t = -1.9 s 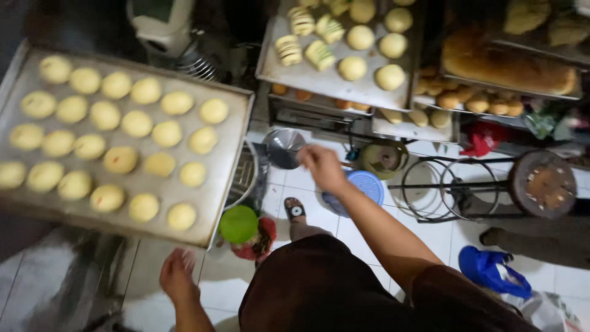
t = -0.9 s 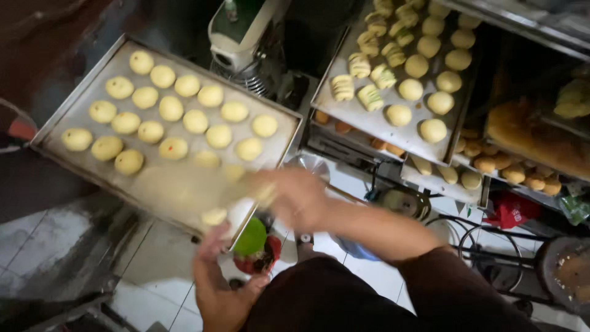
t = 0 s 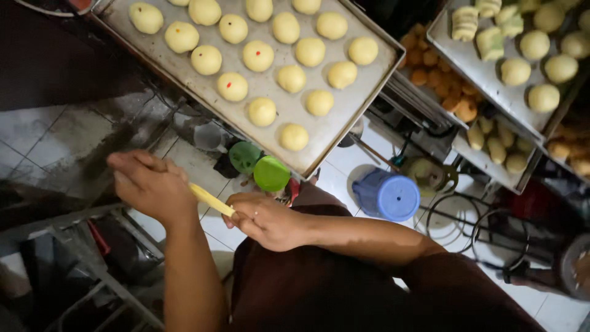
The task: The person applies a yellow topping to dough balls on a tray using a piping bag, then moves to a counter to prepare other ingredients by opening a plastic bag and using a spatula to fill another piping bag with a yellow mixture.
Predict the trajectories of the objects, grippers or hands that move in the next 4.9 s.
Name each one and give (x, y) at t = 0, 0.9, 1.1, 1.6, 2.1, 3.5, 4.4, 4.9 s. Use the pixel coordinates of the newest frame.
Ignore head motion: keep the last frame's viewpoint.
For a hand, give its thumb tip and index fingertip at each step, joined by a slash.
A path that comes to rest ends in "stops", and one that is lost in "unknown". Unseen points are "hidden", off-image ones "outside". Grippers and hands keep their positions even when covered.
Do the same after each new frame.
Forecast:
clear piping bag with yellow topping: (207, 197) (349, 84) (344, 86) (332, 93) (349, 92) (376, 76) (380, 47) (361, 65)
left hand: (111, 163)/(150, 169) (204, 250)/(208, 255) (207, 259)/(202, 261) (219, 250)/(216, 246) (210, 250)/(209, 253) (215, 253)/(215, 256) (213, 253)/(213, 254) (208, 250)/(213, 251)
right hand: (233, 220)/(232, 232) (359, 100)/(353, 121) (352, 101)/(346, 126) (341, 110)/(338, 134) (356, 111)/(346, 137) (381, 98)/(367, 117) (383, 65)/(362, 88) (371, 78)/(359, 87)

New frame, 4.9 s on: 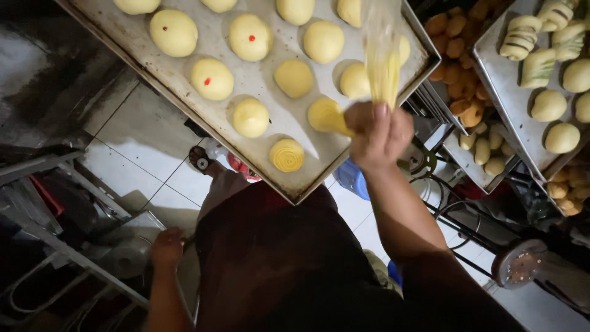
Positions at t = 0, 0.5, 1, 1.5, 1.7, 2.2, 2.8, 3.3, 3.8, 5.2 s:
clear piping bag with yellow topping: (383, 85) (397, 97) (306, 65) (305, 69) (302, 52) (278, 69) (334, 86) (388, 25) (383, 14) (378, 52)
left hand: (173, 228)/(179, 227) (177, 232)/(177, 231) (183, 238)/(182, 239) (188, 244)/(187, 242) (186, 247)/(185, 245) (180, 247)/(182, 246) (179, 241)/(179, 241) (180, 238)/(182, 236) (184, 245)/(186, 257) (183, 233)/(188, 234)
right hand: (392, 108)/(373, 110) (399, 126)/(368, 139) (309, 91)/(297, 122) (306, 97)/(294, 126) (307, 83)/(291, 112) (283, 97)/(277, 128) (330, 118)/(339, 117) (388, 57)/(361, 77) (379, 46)/(357, 72) (377, 84)/(358, 109)

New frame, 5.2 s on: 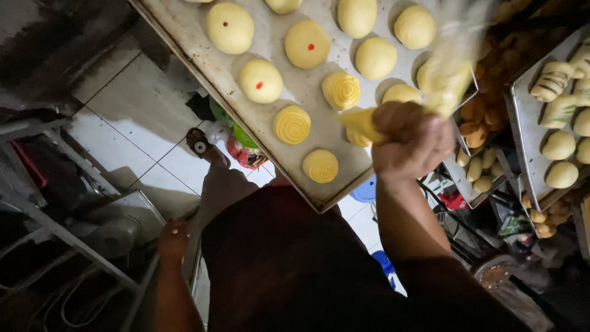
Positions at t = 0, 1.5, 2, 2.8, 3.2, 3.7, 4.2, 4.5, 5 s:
clear piping bag with yellow topping: (442, 96) (442, 133) (507, 123) (436, 126) (493, 124) (338, 29) (351, 30) (343, 49) (371, 46)
left hand: (181, 224)/(185, 225) (178, 221)/(184, 229) (188, 242)/(187, 241) (181, 237)/(179, 233) (182, 225)/(181, 228) (189, 242)/(189, 244) (184, 224)/(187, 221) (182, 237)/(183, 237) (183, 224)/(192, 221)
right hand: (437, 127)/(409, 144) (436, 167)/(412, 180) (501, 152)/(458, 169) (425, 157)/(428, 145) (486, 153)/(451, 161) (338, 61)/(321, 88) (354, 61)/(334, 83) (341, 78)/(323, 105) (375, 79)/(357, 97)

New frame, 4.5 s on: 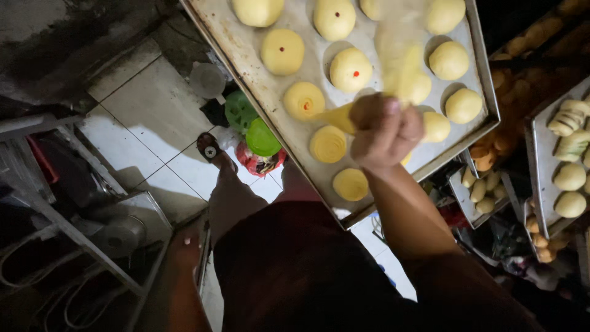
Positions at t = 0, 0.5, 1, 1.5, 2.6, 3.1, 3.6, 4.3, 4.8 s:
clear piping bag with yellow topping: (399, 79) (421, 76) (422, 60) (490, 71) (463, 60) (484, 48) (483, 63) outside outside
left hand: (194, 240)/(194, 239) (201, 228)/(207, 225) (199, 231)/(199, 230) (200, 224)/(203, 231) (201, 228)/(205, 229) (198, 230)/(200, 223) (205, 231)/(212, 213) (202, 227)/(209, 239) (203, 227)/(208, 224)
right hand: (394, 107)/(371, 129) (421, 108)/(400, 123) (418, 89)/(394, 103) (480, 99)/(448, 114) (454, 77)/(418, 101) (467, 70)/(424, 93) (452, 90)/(438, 90) outside/(362, 24) outside/(350, 12)

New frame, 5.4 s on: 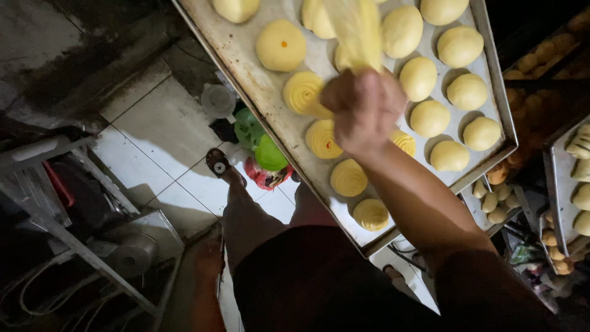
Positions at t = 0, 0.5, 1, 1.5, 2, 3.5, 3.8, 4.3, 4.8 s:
clear piping bag with yellow topping: (363, 53) (396, 27) outside outside outside outside outside outside outside
left hand: (217, 252)/(220, 254) (219, 249)/(220, 245) (216, 253)/(222, 260) (221, 243)/(224, 250) (217, 252)/(217, 246) (219, 241)/(217, 249) (219, 239)/(218, 239) (219, 237)/(217, 226) (311, 63)/(307, 42)
right hand: (366, 76)/(363, 89) (395, 50)/(368, 88) outside/(365, 9) outside outside outside outside outside outside

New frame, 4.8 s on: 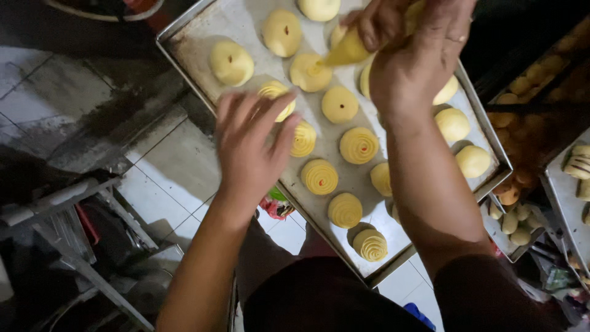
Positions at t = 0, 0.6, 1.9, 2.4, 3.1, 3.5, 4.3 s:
clear piping bag with yellow topping: (361, 39) (350, 29) (381, 10) (381, 10) (319, 50) (418, 51) (390, 59)
left hand: (295, 122)/(291, 106) (322, 62)/(318, 59) (226, 237)/(223, 225) (226, 247)/(221, 235) (224, 250)/(219, 237) (233, 248)/(230, 235) (236, 253)/(233, 240)
right hand: (447, 2)/(425, 3) outside/(364, 10) (401, 13)/(376, 50) (402, 16)/(376, 54) (345, 36)/(333, 42) (436, 68)/(409, 95) (411, 75)/(392, 103)

